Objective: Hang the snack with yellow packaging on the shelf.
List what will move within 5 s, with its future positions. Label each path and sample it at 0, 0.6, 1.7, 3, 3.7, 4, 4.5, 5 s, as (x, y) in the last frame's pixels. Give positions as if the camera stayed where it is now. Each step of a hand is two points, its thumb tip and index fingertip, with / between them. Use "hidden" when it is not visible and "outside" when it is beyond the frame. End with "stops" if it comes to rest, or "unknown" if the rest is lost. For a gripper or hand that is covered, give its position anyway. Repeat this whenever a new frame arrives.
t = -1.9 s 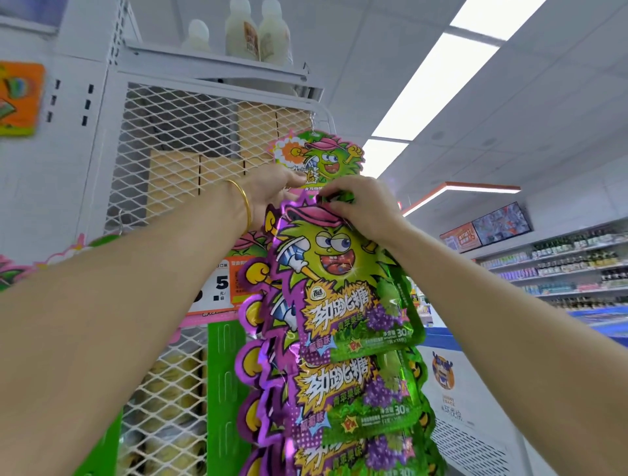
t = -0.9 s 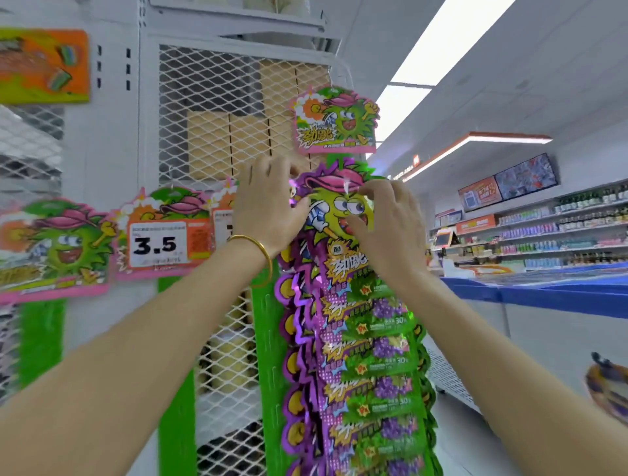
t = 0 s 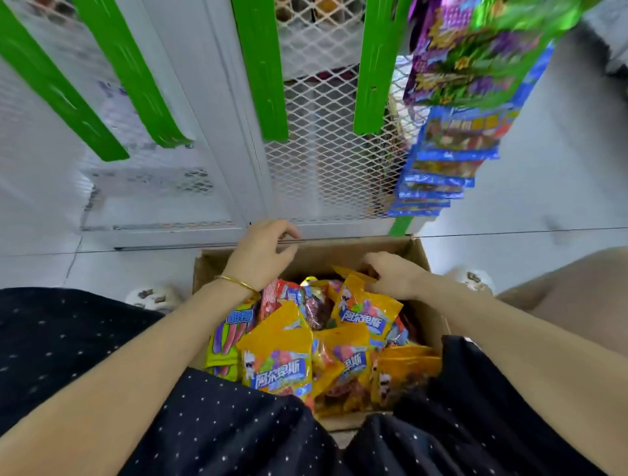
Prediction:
yellow gummy packet: (365, 312) (368, 281) (399, 158) (376, 149) (375, 152) (373, 150) (374, 149) (374, 157)
left hand: (294, 243)/(298, 237) (335, 254)/(338, 238) (378, 80)/(373, 86) (358, 95)/(348, 113) (341, 116)/(350, 105) (336, 117)/(349, 108) (333, 133)/(337, 94) (348, 223)/(355, 197)
right hand: (362, 281)/(362, 264) (358, 268)/(367, 272) (397, 127)/(396, 129) (424, 164)/(428, 148) (386, 131)/(396, 125) (392, 124)/(401, 139) (409, 171)/(416, 162) (419, 365)/(418, 353)

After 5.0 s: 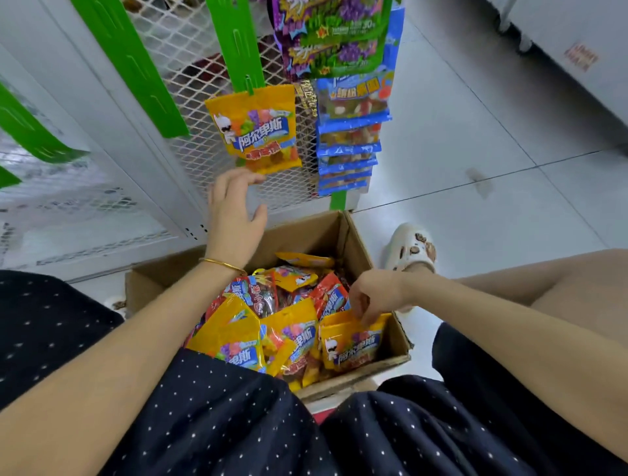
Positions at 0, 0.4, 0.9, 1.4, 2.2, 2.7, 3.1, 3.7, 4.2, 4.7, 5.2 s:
yellow gummy packet: (353, 343) (352, 343) (288, 224) (237, 66) (227, 78) (233, 88) (239, 87) (228, 109) stops
yellow gummy packet: (339, 319) (339, 319) (339, 319) (339, 319) (339, 319) (339, 319) (339, 319) (338, 336) (288, 240) (240, 73) (226, 39)
left hand: (260, 204)/(262, 178) (271, 198)/(271, 177) (293, 209)/(294, 210) outside (228, 4)/(203, 33) (218, 68)/(228, 57) (217, 90)/(214, 44) (272, 198)/(278, 176) (284, 217)/(278, 225) outside outside
right hand: (358, 323)/(357, 313) (355, 319)/(353, 315) (298, 200)/(302, 203) (263, 54)/(258, 53) (250, 48)/(257, 48) (261, 59)/(268, 54) (313, 115)/(316, 76) (343, 316)/(342, 313) (301, 217)/(305, 221) (262, 42)/(255, 41) outside

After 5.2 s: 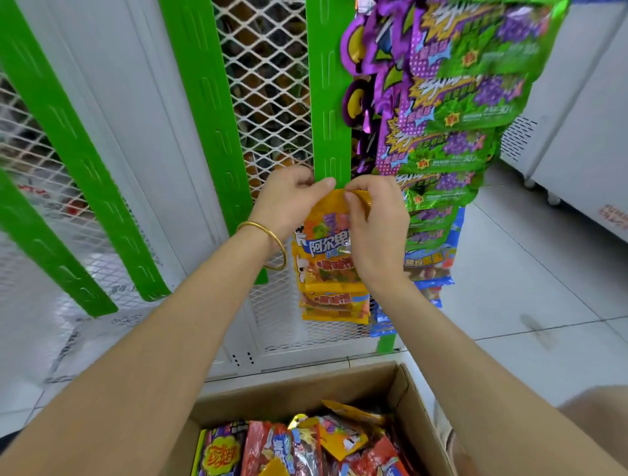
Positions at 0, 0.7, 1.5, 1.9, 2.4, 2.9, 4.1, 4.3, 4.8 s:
yellow gummy packet: (332, 238) (330, 253) (326, 255) (318, 270) stops
yellow gummy packet: outside outside outside outside outside (337, 393) (326, 223) (322, 228) (330, 209)
left hand: (336, 176)/(318, 200) (327, 203)/(326, 199) (290, 251)/(285, 208) (272, 337)/(276, 303) (299, 370)/(304, 347) (326, 358)/(319, 364) (326, 134)/(320, 157) (318, 153)/(317, 161) (260, 274)/(251, 240)
right hand: (352, 194)/(350, 189) (347, 211)/(348, 207) (374, 284)/(368, 263) (330, 442)/(330, 435) (346, 455)/(345, 458) (342, 357)/(342, 354) (339, 164)/(338, 161) (342, 176)/(339, 172) (341, 311)/(327, 294)

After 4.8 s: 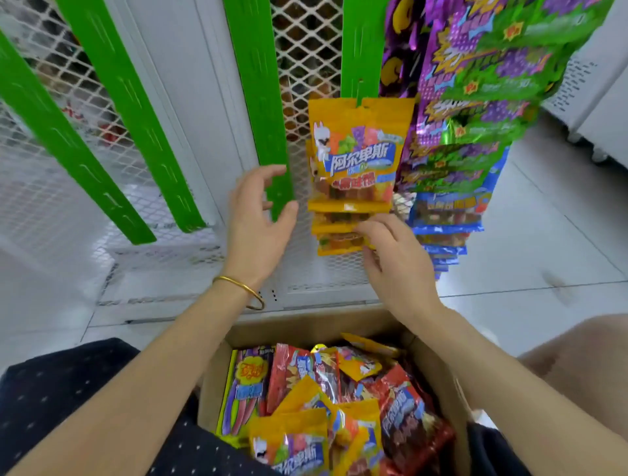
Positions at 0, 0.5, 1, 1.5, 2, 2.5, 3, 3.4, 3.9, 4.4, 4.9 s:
yellow gummy packet: (309, 400) (308, 400) (329, 321) (401, 103) (380, 52) (363, 102) (359, 110) (366, 163) stops
yellow gummy packet: (289, 447) (289, 447) (289, 447) (289, 447) (289, 447) (289, 447) (289, 447) (289, 447) (303, 449) (323, 341) (397, 137)
left hand: (295, 201)/(287, 166) (269, 276)/(277, 259) (315, 291)/(316, 291) (350, 18)/outside outside (357, 14)/(353, 33) (314, 56)/(316, 13) (278, 276)/(288, 259) (282, 286)/(294, 275) (310, 320)/(309, 319) outside
right hand: (371, 243)/(358, 226) (303, 382)/(308, 381) (342, 286)/(342, 287) (394, 109)/(393, 105) outside/(398, 1) (392, 45)/(391, 37) (421, 70)/(426, 39) (319, 349)/(321, 336) (311, 410)/(313, 407) (327, 316)/(330, 321) (407, 73)/(411, 61)

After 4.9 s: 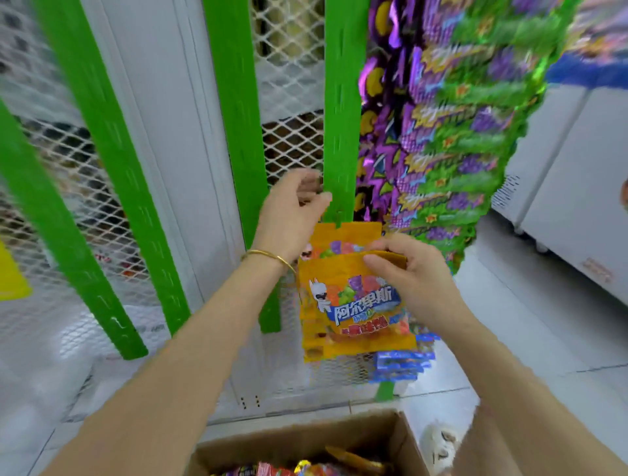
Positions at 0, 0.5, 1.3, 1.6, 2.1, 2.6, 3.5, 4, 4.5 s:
yellow gummy packet: (357, 304) (346, 226) (339, 248) (344, 265) stops
yellow gummy packet: outside outside outside outside outside outside (368, 221) (349, 177) (340, 205)
left hand: (326, 193)/(321, 175) (342, 147)/(330, 171) (325, 196)/(339, 177) (291, 249)/(291, 216) (258, 415)/(268, 397) (308, 474)/(307, 457) (339, 119)/(335, 123) (344, 105)/(333, 136) (332, 127)/(329, 119)
right hand: (362, 258)/(362, 259) (357, 170)/(354, 161) (355, 197)/(357, 190) (381, 260)/(377, 241) outside outside (372, 171)/(366, 166) (361, 117)/(368, 117) (356, 157)/(361, 151)

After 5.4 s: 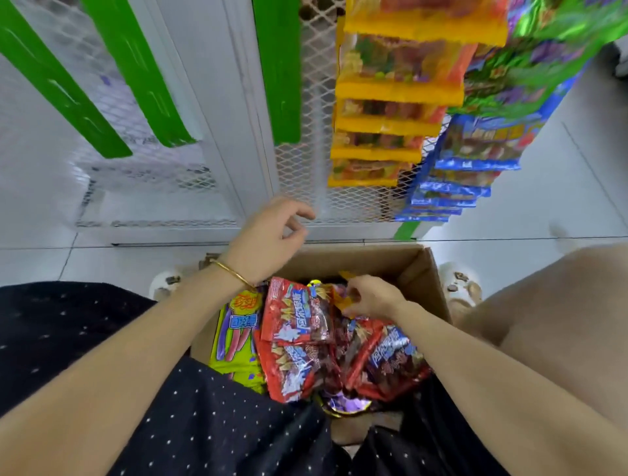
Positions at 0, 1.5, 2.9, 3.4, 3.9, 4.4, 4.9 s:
yellow gummy packet: (345, 292) (399, 144) hidden outside outside hidden hidden
yellow gummy packet: (365, 289) (365, 289) (365, 289) (365, 289) (365, 289) (365, 289) (355, 275)
left hand: (302, 225)/(315, 215) (397, 27)/(384, 29) unknown
right hand: (342, 311)/(349, 294) (440, 63)/(451, 68) unknown

